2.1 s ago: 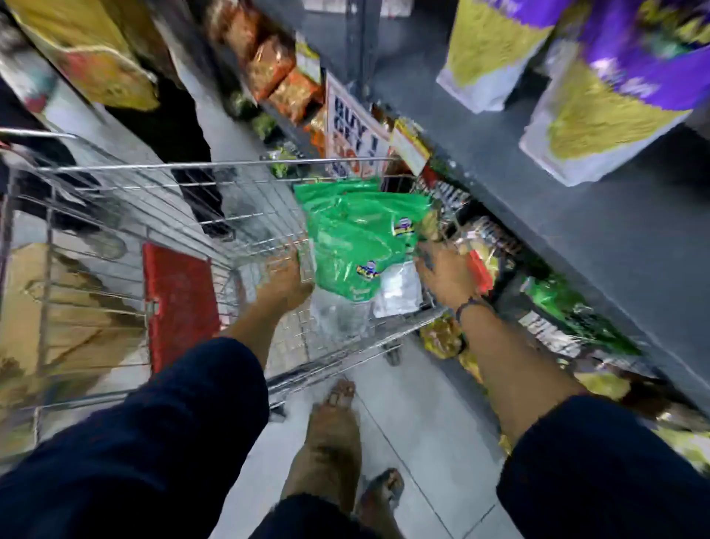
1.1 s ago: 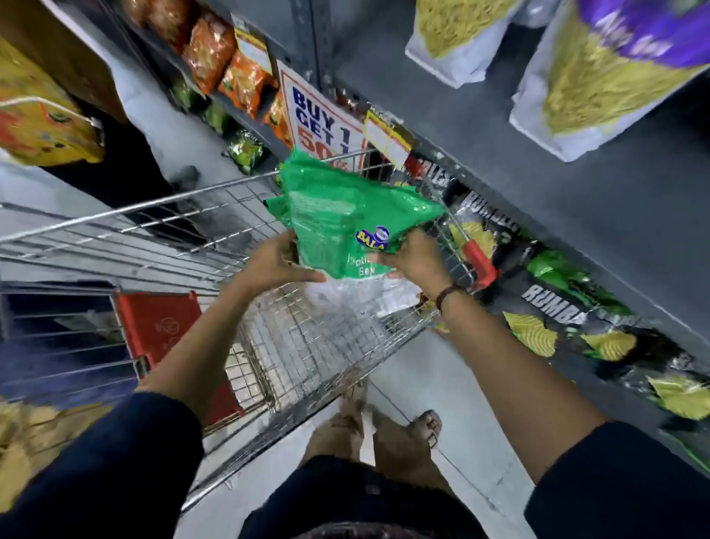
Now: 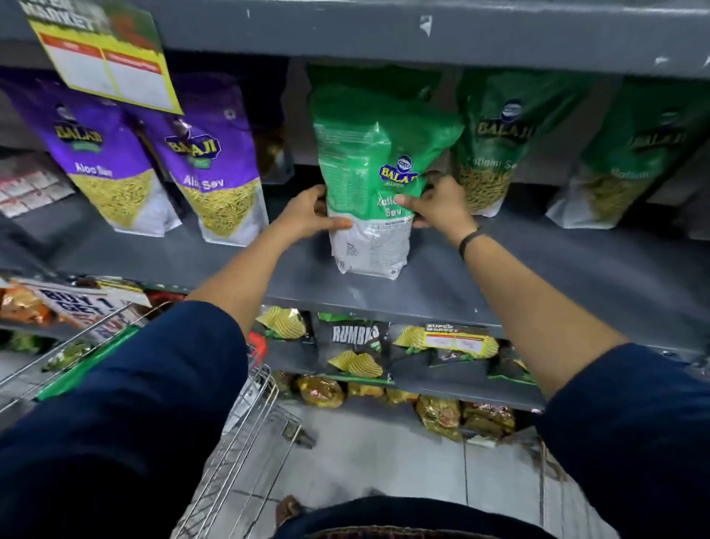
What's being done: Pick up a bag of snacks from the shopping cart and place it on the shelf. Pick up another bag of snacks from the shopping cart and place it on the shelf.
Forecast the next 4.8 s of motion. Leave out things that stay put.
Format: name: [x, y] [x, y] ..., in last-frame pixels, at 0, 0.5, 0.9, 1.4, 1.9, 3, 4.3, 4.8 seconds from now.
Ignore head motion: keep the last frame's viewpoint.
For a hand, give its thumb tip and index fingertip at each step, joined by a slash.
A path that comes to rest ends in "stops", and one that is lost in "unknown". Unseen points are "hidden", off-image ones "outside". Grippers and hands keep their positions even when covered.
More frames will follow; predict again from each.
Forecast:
green Balaji Ratlami Sev snack bag: [375, 183] [352, 189] [363, 187] [357, 188] [360, 189] hidden [359, 186] [359, 186]
green Balaji Ratlami Sev snack bag: [152, 382] [152, 382] [152, 382] [152, 382] [152, 382] [177, 362] [266, 382] [558, 224]
left hand: [345, 232]/[338, 202] [289, 177]/[324, 200] [337, 199]/[332, 214] [322, 197]/[326, 208] [326, 205]/[331, 217] [188, 402]/[172, 397] [257, 419]/[244, 372] [489, 262]/[470, 227]
right hand: [394, 201]/[412, 194] [402, 234]/[404, 228] [398, 223]/[384, 230] [399, 222]/[383, 230] [413, 242]/[408, 248] [199, 375]/[207, 358] [291, 400]/[338, 338] [546, 254]/[581, 224]

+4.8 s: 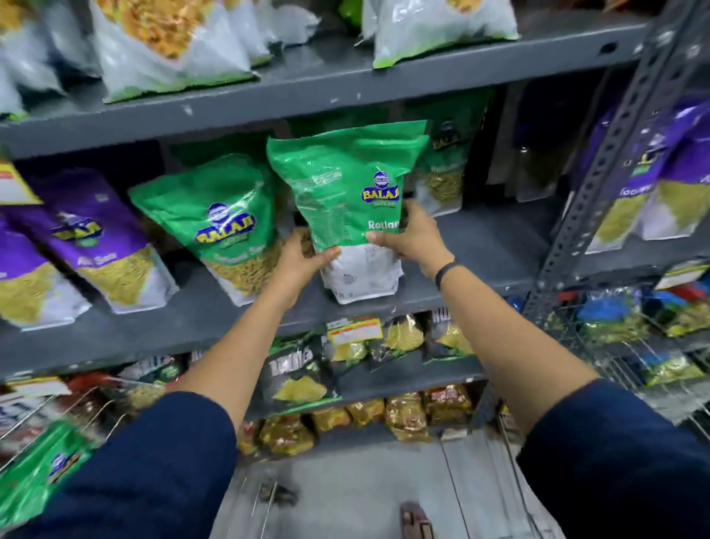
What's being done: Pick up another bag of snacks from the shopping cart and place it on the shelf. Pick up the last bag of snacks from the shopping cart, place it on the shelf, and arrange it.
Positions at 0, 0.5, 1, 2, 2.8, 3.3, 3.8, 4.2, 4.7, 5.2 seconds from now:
green Balaji Ratlami Sev snack bag: [355, 209] [361, 194] stops
green Balaji Ratlami Sev snack bag: [42, 472] [42, 472] [42, 472] [42, 472] [42, 472] [42, 472] [77, 489] [42, 495] outside [292, 318]
left hand: [338, 252]/[321, 231] [340, 236]/[328, 229] [298, 218]/[321, 231] [321, 221]/[326, 234] [243, 289]/[250, 306] outside [95, 533]/[78, 521] outside outside [317, 400]/[272, 348]
right hand: [366, 233]/[391, 207] [365, 222]/[384, 204] [383, 237]/[390, 235] [395, 220]/[387, 231] [331, 273]/[334, 292] [83, 422]/[94, 414] [104, 510]/[116, 466] [73, 519]/[91, 463] outside/[42, 431] [331, 379]/[353, 317]

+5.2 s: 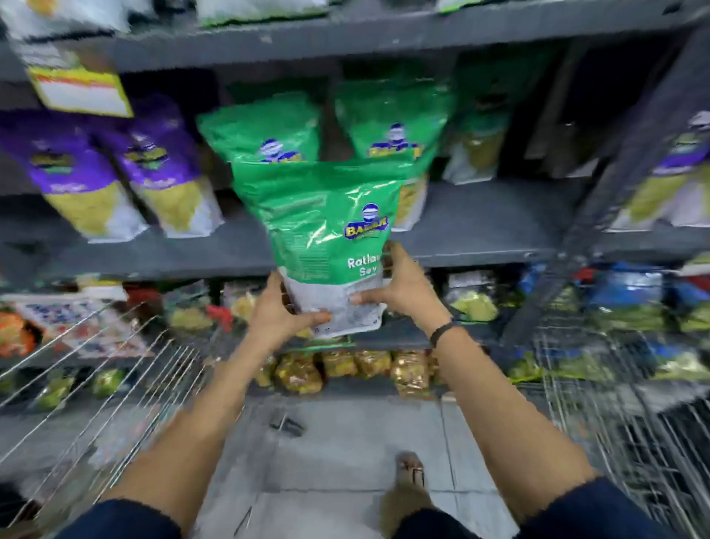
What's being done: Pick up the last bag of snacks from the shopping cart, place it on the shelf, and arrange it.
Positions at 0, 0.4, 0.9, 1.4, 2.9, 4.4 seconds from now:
green Balaji Ratlami Sev snack bag: [270, 136] [270, 136] [270, 136] [270, 136] [270, 136] [280, 156]
green Balaji Ratlami Sev snack bag: [331, 244] [503, 155] [499, 150] [500, 160] [507, 146] [507, 146]
left hand: [345, 314]/[309, 270] [490, 213]/[459, 182] [482, 186]/[462, 179] [440, 167]/[463, 181] [359, 218]/[366, 220] [259, 195]/[267, 202]
right hand: [359, 297]/[383, 252] [500, 198]/[525, 174] [498, 190]/[522, 170] [536, 192]/[536, 195] [443, 216]/[444, 224] [283, 217]/[319, 200]

